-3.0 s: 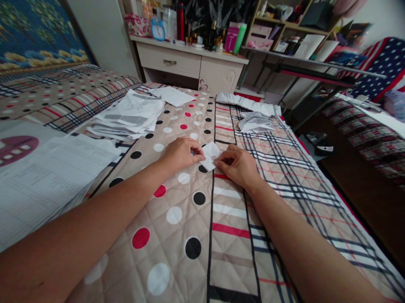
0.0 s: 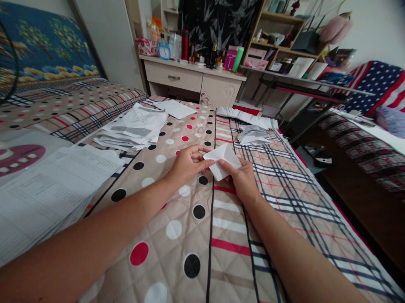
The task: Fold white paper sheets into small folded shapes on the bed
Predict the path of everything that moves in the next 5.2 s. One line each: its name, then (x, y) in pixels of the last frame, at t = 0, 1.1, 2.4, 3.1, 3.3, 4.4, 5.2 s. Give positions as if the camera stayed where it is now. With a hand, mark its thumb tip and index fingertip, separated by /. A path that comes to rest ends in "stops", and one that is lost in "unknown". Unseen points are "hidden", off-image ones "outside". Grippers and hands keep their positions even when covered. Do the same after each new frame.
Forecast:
folded white paper: (223, 159) (223, 161) (224, 159) (222, 160) (221, 160) (204, 164) (213, 172)
left hand: (217, 162)/(212, 154) (212, 170)/(215, 161) (207, 156)/(216, 154) (209, 156)/(214, 154) (209, 154)/(212, 148) (221, 166)/(219, 174) (210, 167)/(210, 161)
right hand: (219, 161)/(221, 164) (219, 161)/(222, 165) (219, 160)/(221, 162) (217, 161)/(221, 168) (216, 162)/(221, 169) (213, 167)/(212, 170) (219, 164)/(219, 170)

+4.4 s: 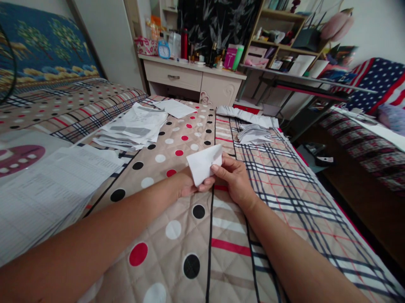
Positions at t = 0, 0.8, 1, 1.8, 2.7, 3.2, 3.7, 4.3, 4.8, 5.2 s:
folded white paper: (204, 163) (213, 171) (212, 170) (210, 173) (211, 172) (210, 173) (209, 169) (208, 174) (211, 170) (210, 168)
left hand: (221, 165)/(219, 173) (210, 166)/(210, 160) (207, 163)/(209, 161) (206, 160)/(211, 160) (210, 170)/(209, 159) (209, 171)/(209, 162) (207, 167)/(205, 163) (196, 165)/(204, 170) (201, 162)/(205, 166) (205, 169)/(206, 165)
right hand: (212, 166)/(211, 169) (219, 164)/(219, 169) (217, 163)/(222, 171) (216, 167)/(211, 162) (215, 169)/(216, 162) (214, 170)/(216, 168) (213, 166)/(216, 162) (215, 172)/(212, 166) (222, 167)/(218, 164) (213, 170)/(214, 166)

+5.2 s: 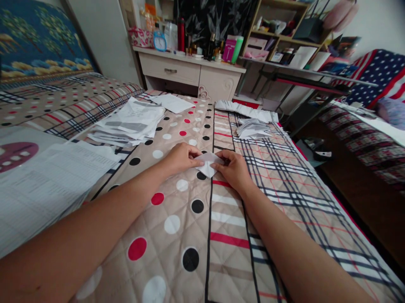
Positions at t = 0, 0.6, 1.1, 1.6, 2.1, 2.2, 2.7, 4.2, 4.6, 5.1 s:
folded white paper: (208, 163) (186, 132) (207, 152) (207, 165) (208, 172) (208, 172) (205, 173) stops
left hand: (204, 165)/(204, 161) (194, 145)/(190, 143) (204, 155)/(199, 154) (205, 162)/(203, 160) (198, 166)/(202, 167) (198, 166)/(201, 168) (191, 164)/(201, 172) (187, 162)/(191, 163) (190, 161)/(188, 164) (206, 171)/(198, 161)
right hand: (212, 165)/(212, 161) (225, 145)/(217, 145) (231, 143)/(219, 152) (212, 165)/(212, 162) (214, 167)/(213, 170) (216, 167)/(212, 171) (220, 171)/(211, 176) (220, 169)/(211, 169) (220, 170)/(209, 171) (220, 171)/(209, 173)

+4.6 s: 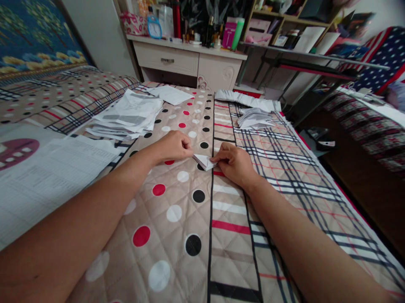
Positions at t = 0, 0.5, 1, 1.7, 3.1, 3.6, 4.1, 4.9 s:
folded white paper: (204, 162) (205, 161) (205, 162) (209, 159) (209, 154) (208, 153) (211, 156) (214, 150)
left hand: (191, 153)/(188, 156) (206, 162)/(199, 153) (211, 162)/(200, 153) (208, 164)/(202, 155) (213, 158)/(209, 153) (213, 156)/(208, 152) (213, 159)/(209, 155) (210, 151)/(209, 143)
right hand: (221, 161)/(210, 162) (221, 162)/(210, 164) (220, 162)/(211, 164) (220, 158)/(218, 157) (218, 147)/(217, 157) (219, 145)/(218, 157) (222, 144)/(222, 159) (225, 142)/(225, 153)

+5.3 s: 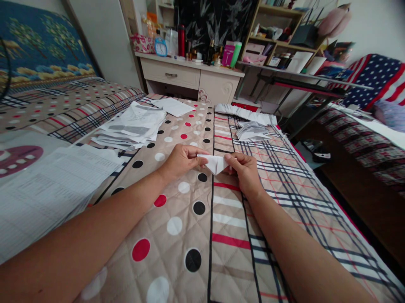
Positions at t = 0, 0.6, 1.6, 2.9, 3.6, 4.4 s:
folded white paper: (215, 163) (213, 166) (210, 161) (212, 172) (211, 155) (207, 155)
left hand: (211, 161)/(210, 156) (211, 161)/(208, 159) (210, 157)/(205, 160) (212, 167)/(208, 164) (210, 150)/(210, 149) (203, 146)/(202, 154)
right hand: (224, 155)/(227, 167) (216, 163)/(216, 168) (217, 157)/(217, 158) (223, 153)/(225, 172) (226, 149)/(224, 163) (213, 157)/(211, 167)

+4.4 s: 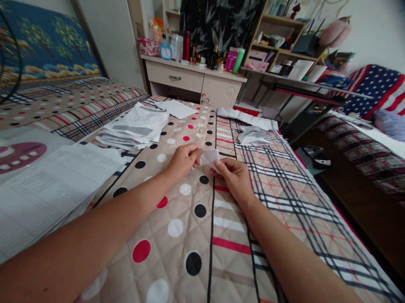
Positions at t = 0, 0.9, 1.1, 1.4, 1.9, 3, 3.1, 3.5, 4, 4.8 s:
folded white paper: (209, 158) (212, 164) (215, 160) (214, 161) (206, 163) (217, 165) (216, 163) (211, 159) (210, 166) (209, 172)
left hand: (205, 149)/(204, 157) (209, 150)/(205, 161) (215, 159)/(213, 159) (214, 159)/(213, 158) (205, 166)/(209, 157) (215, 179)/(213, 173) (217, 176)/(209, 173) (216, 167)/(204, 167) (215, 162)/(211, 161) (213, 165)/(215, 162)
right hand: (216, 160)/(213, 170) (213, 164)/(212, 155) (217, 160)/(213, 154) (216, 160)/(212, 154) (204, 168)/(205, 158) (222, 167)/(223, 177) (221, 165)/(221, 177) (213, 162)/(215, 163) (215, 162)/(216, 171) (213, 164)/(214, 173)

